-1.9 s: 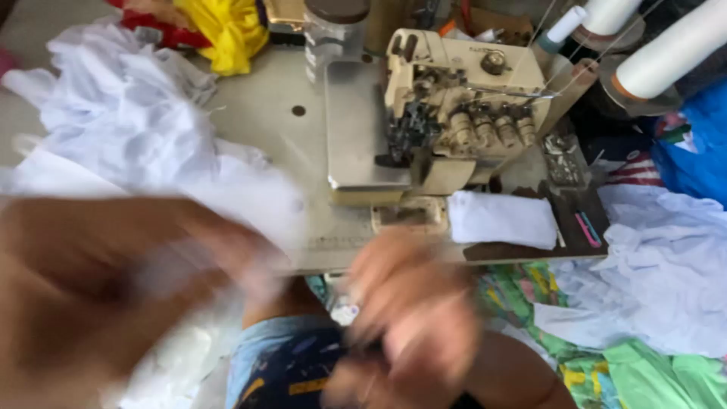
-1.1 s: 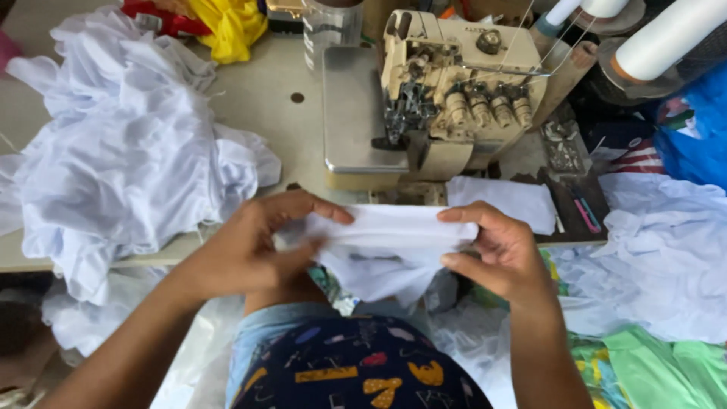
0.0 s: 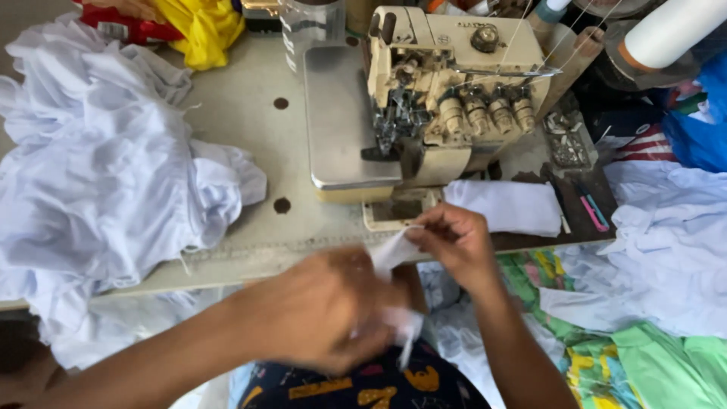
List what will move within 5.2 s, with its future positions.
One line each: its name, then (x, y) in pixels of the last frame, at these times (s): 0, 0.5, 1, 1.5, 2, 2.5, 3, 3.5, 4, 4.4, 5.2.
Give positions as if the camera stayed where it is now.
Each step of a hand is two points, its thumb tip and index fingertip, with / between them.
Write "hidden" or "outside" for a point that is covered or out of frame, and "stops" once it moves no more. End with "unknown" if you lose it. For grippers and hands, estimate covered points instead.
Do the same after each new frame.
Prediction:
small white cuffed pants: (389, 267) (369, 248) (348, 206) (352, 208) (351, 225) (363, 222) (376, 227) (373, 192) (370, 160) (363, 166) (373, 166)
left hand: (383, 318)/(381, 327) (387, 230)/(382, 223) (355, 153)/(334, 157) (345, 202)/(337, 184) (365, 303)/(362, 294) (397, 317)/(405, 307) (402, 203)/(396, 169) (364, 148)/(361, 129) (356, 192)/(333, 196) (386, 258)/(382, 253) (416, 224)/(429, 263)
right hand: (410, 230)/(415, 228) (401, 239)/(398, 228) (395, 157)/(396, 149) (404, 177)/(412, 175) (390, 279)/(395, 280) (404, 288)/(399, 285) (400, 286)/(396, 286) (403, 220)/(400, 216) (405, 166)/(404, 175) (429, 250)/(427, 252) (485, 247)/(498, 216)

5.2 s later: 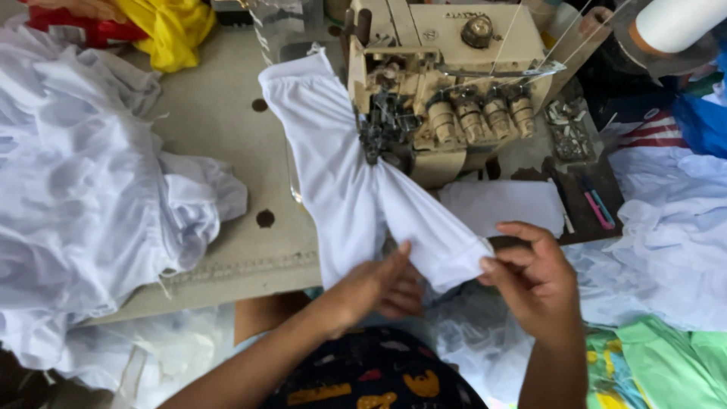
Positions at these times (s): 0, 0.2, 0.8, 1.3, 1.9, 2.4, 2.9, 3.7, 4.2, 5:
small white cuffed pants: (358, 182) (359, 182) (333, 160) (298, 103) (268, 204) (336, 268) (557, 359) hidden hidden hidden
small white cuffed pants: hidden hidden hidden hidden hidden hidden (79, 227) outside (350, 318) (370, 288)
left hand: (406, 245)/(423, 281) (372, 218)/(378, 211) (296, 166)/(277, 152) (244, 90)/(224, 78) (270, 278)/(292, 264) (230, 270)/(230, 251) (122, 244)/(116, 239) outside/(234, 401) (255, 346)/(278, 321) (294, 342)/(303, 305)
right hand: (483, 265)/(497, 229) (486, 261)/(497, 233) (413, 289)/(410, 282) (384, 184)/(379, 175) (354, 267)/(347, 209) (450, 233)/(453, 214) unknown

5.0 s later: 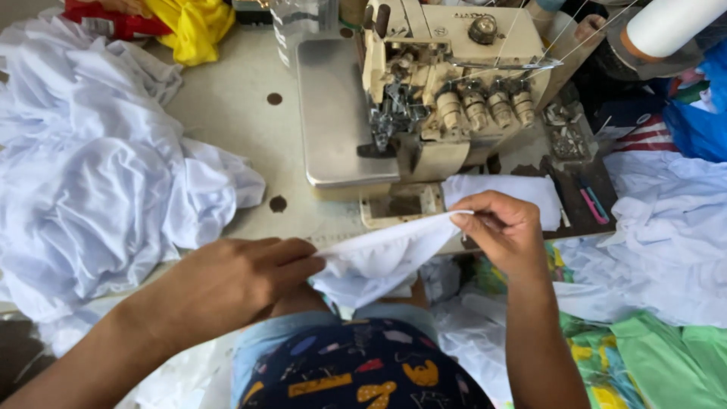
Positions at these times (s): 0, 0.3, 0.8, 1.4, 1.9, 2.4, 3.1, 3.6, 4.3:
small white cuffed pants: (381, 259) (379, 261) (363, 253) (365, 235) (361, 213) (360, 214) (358, 232) (368, 235) (365, 203)
left hand: (312, 302)/(318, 271) (312, 289)/(310, 299) (390, 226)/(405, 226) (377, 209)/(355, 208) (353, 143)/(338, 147) (351, 264)/(341, 258) (383, 342)/(386, 327) (381, 199)/(383, 180) (355, 155)/(355, 125)
right hand: (454, 218)/(455, 212) (444, 205)/(446, 202) (405, 214)/(406, 212) (410, 211)/(402, 205) (396, 147)/(399, 147) (387, 240)/(394, 232) (396, 287)/(390, 281) (388, 293)/(385, 288) (397, 236)/(396, 236)

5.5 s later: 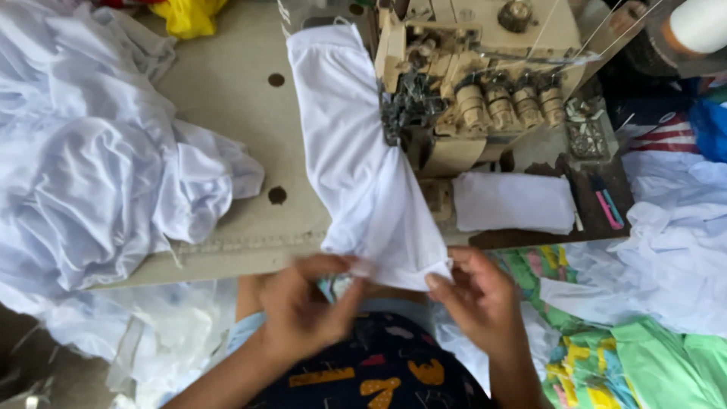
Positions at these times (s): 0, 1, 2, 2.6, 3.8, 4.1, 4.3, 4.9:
small white cuffed pants: (363, 170) (384, 160) (353, 129) (319, 71) (369, 227) (364, 248) (358, 249) (323, 152)
left hand: (363, 275)/(341, 272) (394, 201)/(403, 222) (307, 118)/(328, 110) (247, 73)/(257, 58) (353, 233)/(355, 216) (358, 247)/(358, 239) (352, 252)/(345, 238) (326, 101)/(335, 77)
right hand: (431, 281)/(437, 261) (493, 258)/(514, 216) (413, 257)/(411, 246) (411, 180)/(407, 169) (457, 227)/(468, 200) (456, 254)/(463, 237) (456, 249)/(463, 248) (433, 243)/(439, 217)

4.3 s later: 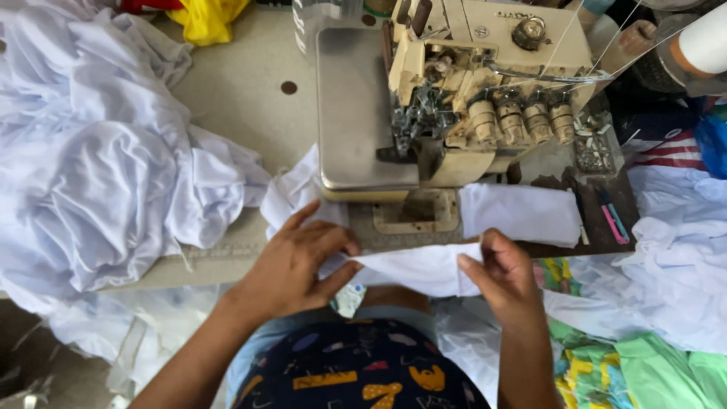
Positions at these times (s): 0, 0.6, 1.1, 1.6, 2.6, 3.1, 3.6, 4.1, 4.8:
small white cuffed pants: (363, 261) (330, 165) (361, 164) (368, 157) (371, 153) (374, 134) (342, 75) (349, 240) (486, 311)
clear plastic jar with brown lid: (327, 16) (327, 16) (327, 16) (327, 16) (327, 16) (327, 16) (327, 16) (327, 16) outside
left hand: (358, 264)/(352, 250) (335, 115)/(345, 91) (378, 131)/(385, 108) (392, 114)/(390, 84) (393, 96)/(379, 85) (381, 101)/(392, 83) (303, 52)/(332, 28) (347, 283)/(366, 275) (313, 54)/(267, 13)
right hand: (460, 262)/(467, 260) (439, 256)/(445, 230) (440, 266)/(435, 259) (455, 257)/(452, 249) (425, 268)/(420, 260) (416, 244)/(413, 234) (413, 205)/(407, 186) (400, 240)/(393, 214) (538, 305)/(534, 268)

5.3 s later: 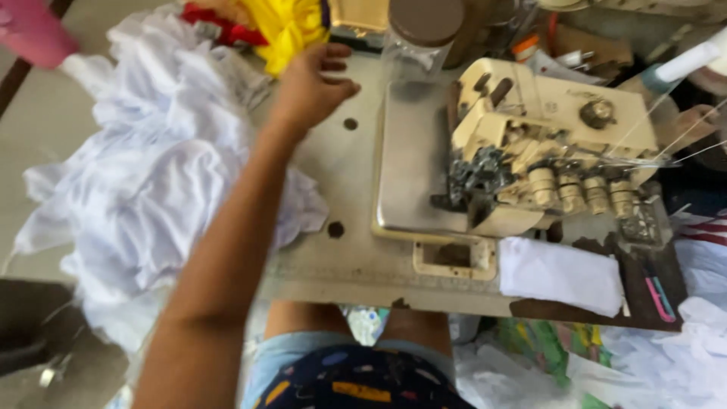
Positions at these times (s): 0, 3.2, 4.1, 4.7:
small white cuffed pants: hidden outside (379, 368) (428, 333)
crumpled white garment: hidden (316, 310) (314, 170) (314, 170)
left hand: (353, 92)/(346, 60) (142, 393)/(146, 338) (332, 401)/(336, 362) (361, 367)/(373, 333)
right hand: (568, 360)/(567, 336) (337, 327)/(325, 295) (472, 342)/(462, 318) (492, 314)/(496, 306)

